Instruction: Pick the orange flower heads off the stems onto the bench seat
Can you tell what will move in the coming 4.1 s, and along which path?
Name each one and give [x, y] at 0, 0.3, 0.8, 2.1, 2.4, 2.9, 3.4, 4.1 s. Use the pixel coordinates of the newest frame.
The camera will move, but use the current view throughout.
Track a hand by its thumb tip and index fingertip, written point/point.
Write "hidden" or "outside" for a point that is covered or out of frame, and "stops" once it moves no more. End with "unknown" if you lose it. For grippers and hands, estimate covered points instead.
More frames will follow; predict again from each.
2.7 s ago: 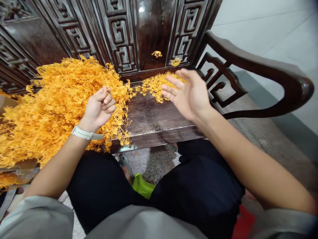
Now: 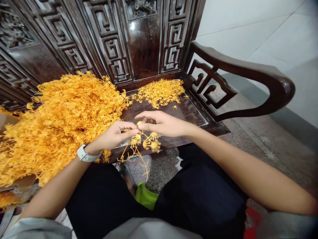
orange flower sprig: [140, 145] [139, 135] [132, 126] [137, 136] [134, 139] [132, 132] [138, 125] [136, 134]
small bunch of orange flower heads: [154, 120] [151, 113] [166, 142] [152, 109] [163, 87] [192, 28] hidden hidden
left hand: [140, 132]/[139, 137] [137, 127]/[134, 135] [131, 116]/[127, 124] [137, 126]/[133, 133] [135, 130]/[133, 136] [134, 123]/[130, 130] [133, 118]/[132, 122] [128, 121]/[129, 125]
right hand: [138, 129]/[136, 125] [144, 112]/[154, 113] [170, 151]/[164, 145] [155, 97]/[161, 108] [175, 95]/[182, 99] [183, 68]/[173, 79] [148, 111]/[152, 112] [148, 134]/[154, 139]

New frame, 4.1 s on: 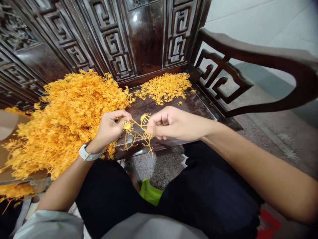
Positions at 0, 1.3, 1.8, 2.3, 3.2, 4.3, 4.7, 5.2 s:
orange flower sprig: [137, 133] [137, 125] [136, 134] [125, 114] [136, 123] [140, 150] [125, 133] [129, 132]
small bunch of orange flower heads: hidden [150, 109] [157, 135] [177, 200] [213, 212] [198, 202] [194, 199] [158, 58]
left hand: [129, 119]/[130, 123] [133, 114]/[133, 119] [133, 118]/[133, 123] [120, 109]/[117, 114] [135, 114]/[133, 115] [143, 121]/[134, 126] [117, 105]/[113, 110] [125, 109]/[121, 114]
right hand: [149, 134]/[156, 139] [148, 102]/[152, 110] [152, 118]/[158, 123] [158, 196]/[169, 203] [231, 225]/[221, 212] [146, 113]/[157, 122] [215, 232]/[233, 231] [159, 107]/[155, 104]

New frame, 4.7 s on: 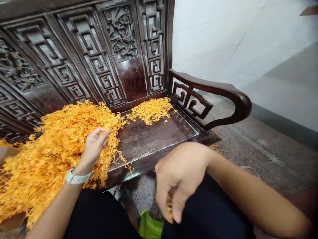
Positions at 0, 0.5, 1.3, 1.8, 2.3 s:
orange flower sprig: [117, 155] [121, 154] [126, 162] [113, 146] [121, 151]
small bunch of orange flower heads: [170, 204] [137, 99] hidden hidden hidden
orange flower head: hidden hidden [132, 168] [146, 204] hidden
left hand: [110, 130]/[106, 134] [117, 133]/[114, 137] [123, 153]/[125, 155] [105, 135]/[103, 139] [116, 132]/[117, 135]
right hand: [184, 229]/[197, 225] [142, 130]/[140, 128] [136, 173]/[151, 173] [157, 218]/[162, 205] [139, 149]/[138, 148]

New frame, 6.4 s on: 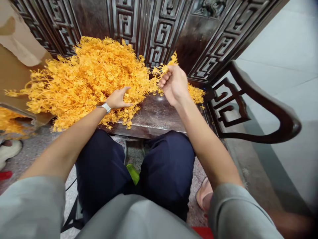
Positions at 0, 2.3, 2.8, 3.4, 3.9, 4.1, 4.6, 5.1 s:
orange flower sprig: [161, 73] [231, 38] [241, 54] [179, 105] [160, 107] [154, 106] [149, 108] [154, 112]
orange flower head: hidden hidden hidden hidden [185, 87] [191, 70] [213, 6] hidden
left hand: [133, 106]/[130, 89] [172, 81]/[153, 83] [160, 81]/[150, 88] [200, 91]/[192, 93] [177, 100]/[164, 110] [169, 94]/[162, 106] [164, 90]/[160, 101] [171, 101]/[164, 111]
right hand: [169, 58]/[168, 75] outside outside/[313, 24] [198, 68]/[197, 78] [201, 76]/[194, 90] [199, 82]/[195, 93] [198, 80]/[190, 81] [181, 91]/[179, 101]

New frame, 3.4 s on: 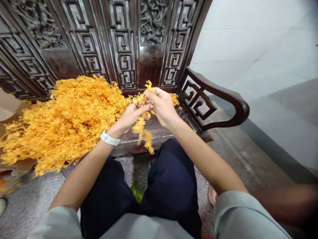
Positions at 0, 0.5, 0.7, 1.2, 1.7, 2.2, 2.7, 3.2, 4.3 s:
orange flower sprig: [143, 119] [129, 124] [123, 125] [121, 128] [126, 130] [129, 137] [122, 130] [127, 135] [120, 134]
orange flower head: hidden [146, 103] [144, 89] [140, 49] hidden hidden hidden hidden hidden
orange flower head: hidden hidden hidden hidden hidden [149, 115] [163, 53] hidden hidden
left hand: [154, 104]/[152, 106] [141, 115]/[135, 126] [134, 112]/[132, 123] [130, 109]/[130, 118] [138, 117]/[136, 126] [143, 131]/[137, 142] [132, 114]/[131, 125] [142, 123]/[142, 133] [133, 112]/[131, 124]
right hand: [142, 91]/[148, 96] [153, 92]/[155, 102] [156, 96]/[158, 103] [155, 94]/[150, 96] [142, 108]/[146, 115] [148, 110]/[151, 112] [155, 99]/[151, 99] [141, 117]/[145, 120] [159, 89]/[147, 96]

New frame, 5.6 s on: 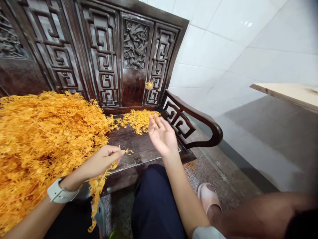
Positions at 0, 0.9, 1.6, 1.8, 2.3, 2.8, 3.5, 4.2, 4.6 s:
orange flower sprig: [101, 178] [128, 160] [129, 157] [130, 158] [131, 164] [125, 199] [126, 203] [130, 173] [132, 177]
left hand: [127, 152]/[116, 164] [130, 153]/[127, 151] [126, 148]/[125, 148] [126, 149]/[124, 148] [127, 152]/[120, 149] [94, 121]/[88, 123] [138, 111]/[141, 107] [134, 150]/[129, 153] [135, 146]/[127, 149]
right hand: [161, 125]/[159, 125] [143, 134]/[142, 139] [128, 152]/[127, 144] [127, 151]/[127, 147] [121, 161]/[132, 165] [120, 208]/[119, 210] [119, 213]/[119, 207] [124, 159]/[134, 165] [124, 167]/[137, 173]

